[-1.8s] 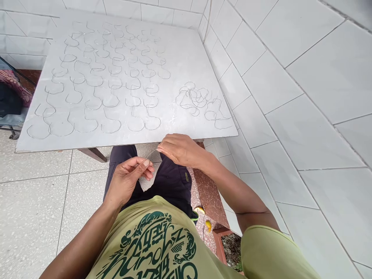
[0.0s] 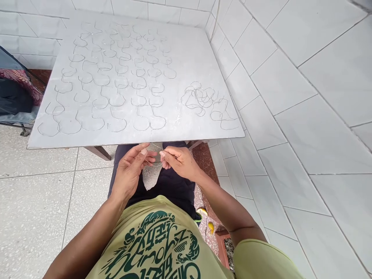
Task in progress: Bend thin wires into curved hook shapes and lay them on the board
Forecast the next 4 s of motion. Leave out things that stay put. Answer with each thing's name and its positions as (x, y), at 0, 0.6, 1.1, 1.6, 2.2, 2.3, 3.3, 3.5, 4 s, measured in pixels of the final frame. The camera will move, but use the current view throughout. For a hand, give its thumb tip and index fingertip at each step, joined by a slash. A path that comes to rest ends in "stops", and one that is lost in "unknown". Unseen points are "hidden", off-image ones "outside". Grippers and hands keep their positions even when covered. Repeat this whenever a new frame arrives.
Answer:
thin curved wire hook: (156, 149) (161, 161) (161, 159) (184, 87) (171, 84) (170, 85) (168, 83) stops
thin S-shaped wire: hidden hidden hidden hidden hidden hidden (197, 96) (201, 99) (206, 109)
left hand: (148, 151)/(152, 146) (154, 155)/(160, 161) (155, 157)/(162, 160) (135, 163)/(136, 162) (130, 162)/(131, 161) (130, 162)/(131, 161) (130, 160)/(131, 159) stops
right hand: (161, 154)/(163, 164) (167, 146)/(168, 158) (168, 144)/(171, 156) (183, 76)/(187, 91) (174, 79)/(179, 86) (174, 81)/(179, 87) (191, 116)/(184, 112) (194, 120)/(186, 118) (191, 136)/(184, 127)

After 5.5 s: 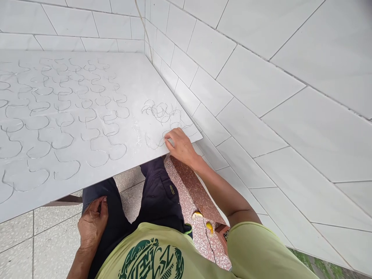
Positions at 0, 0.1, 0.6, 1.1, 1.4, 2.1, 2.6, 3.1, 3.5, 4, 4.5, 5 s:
thin curved wire hook: hidden hidden hidden (162, 135) (161, 126) (154, 127) (153, 122) (130, 174) (129, 202) (122, 231) (126, 229) (122, 219)
left hand: (104, 200)/(105, 198) (104, 200)/(105, 198) (104, 200)/(105, 198) (104, 201)/(105, 198) (104, 201)/(105, 198) (128, 191)/(129, 188) (142, 193)/(143, 192) (106, 182)/(117, 178) (97, 188)/(99, 207) (114, 197)/(105, 219) (117, 196)/(107, 219) (112, 194)/(113, 213)
right hand: (167, 140)/(165, 142) (171, 138)/(171, 138) (171, 136)/(170, 139) (170, 135)/(169, 139) (170, 125)/(168, 127) (166, 123)/(163, 125) (167, 120)/(164, 120) (142, 167)/(144, 166) (134, 175)/(130, 165) (127, 184)/(121, 190) (124, 191)/(117, 192) (128, 183)/(118, 182)

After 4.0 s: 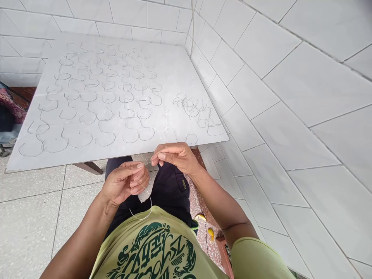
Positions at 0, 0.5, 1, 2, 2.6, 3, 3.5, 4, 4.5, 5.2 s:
thin curved wire hook: (149, 194) (152, 193) (150, 184) (156, 183) (152, 184) (153, 183) (153, 185) (152, 186) (152, 165) (153, 162)
left hand: (145, 165)/(134, 181) (147, 165)/(137, 181) (144, 162)/(142, 177) (150, 160)/(146, 177) (148, 162)/(144, 179) (150, 162)/(144, 179) (149, 163)/(143, 180) (147, 162)/(145, 178) (140, 155)/(148, 165) (136, 156)/(144, 164)
right hand: (158, 157)/(152, 161) (154, 162)/(148, 161) (158, 156)/(151, 153) (159, 154)/(156, 154) (159, 161)/(154, 157) stops

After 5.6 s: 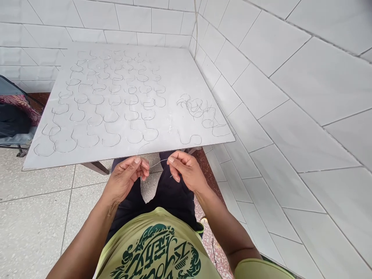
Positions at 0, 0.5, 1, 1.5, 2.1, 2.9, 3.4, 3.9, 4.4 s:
thin curved wire hook: (158, 163) (163, 163) (156, 166) (151, 166) (156, 175) (160, 175) (161, 171) (160, 168) (158, 170)
left hand: (140, 159)/(146, 169) (144, 164)/(150, 174) (151, 163)/(156, 164) (160, 165)/(159, 171) (146, 162)/(152, 165) (148, 163)/(154, 166) (156, 166)/(158, 168) (163, 168)/(161, 169) (161, 170)/(161, 170)
right hand: (170, 158)/(170, 165) (168, 154)/(170, 160) (162, 154)/(165, 159) (158, 158)/(164, 163) (163, 158)/(166, 160) (166, 158)/(165, 163) (163, 157)/(162, 164) (159, 159)/(158, 164) (161, 163)/(158, 164)

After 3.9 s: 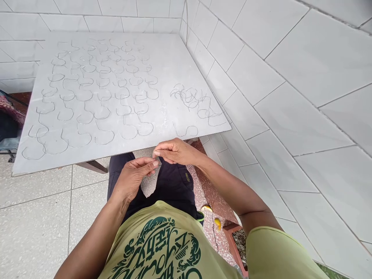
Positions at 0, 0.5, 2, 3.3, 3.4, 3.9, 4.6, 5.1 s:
left hand: (160, 163)/(158, 164) (158, 164)/(158, 165) (154, 174)/(153, 176) (154, 172)/(155, 174) (154, 172)/(154, 175) (156, 172)/(156, 176) (155, 167)/(156, 169) (155, 171)/(159, 165)
right hand: (155, 153)/(154, 158) (157, 158)/(155, 159) (167, 158)/(157, 166) (161, 154)/(171, 155) (161, 154)/(173, 155) (157, 159)/(164, 157) (155, 150)/(154, 154) (156, 148)/(155, 153)

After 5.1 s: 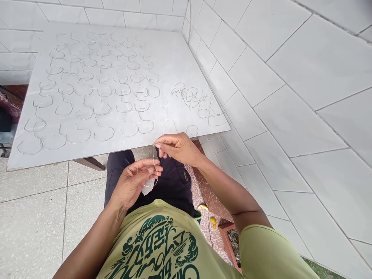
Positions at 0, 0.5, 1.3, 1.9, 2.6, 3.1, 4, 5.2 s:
thin curved wire hook: (155, 163) (153, 158) (149, 167) (148, 166) (154, 163) (145, 157) (151, 162) (147, 169)
left hand: (155, 169)/(159, 163) (155, 165)/(159, 167) (156, 169)/(159, 172) (157, 166)/(158, 168) (157, 168)/(159, 171) (147, 162)/(150, 159) (152, 171)/(153, 167) (137, 155)/(142, 151)
right hand: (156, 146)/(155, 150) (159, 147)/(155, 138) (153, 166)/(154, 166) (153, 159)/(150, 156) (157, 151)/(150, 156) (148, 166)/(150, 175) (158, 165)/(150, 165) (157, 170)/(149, 174)

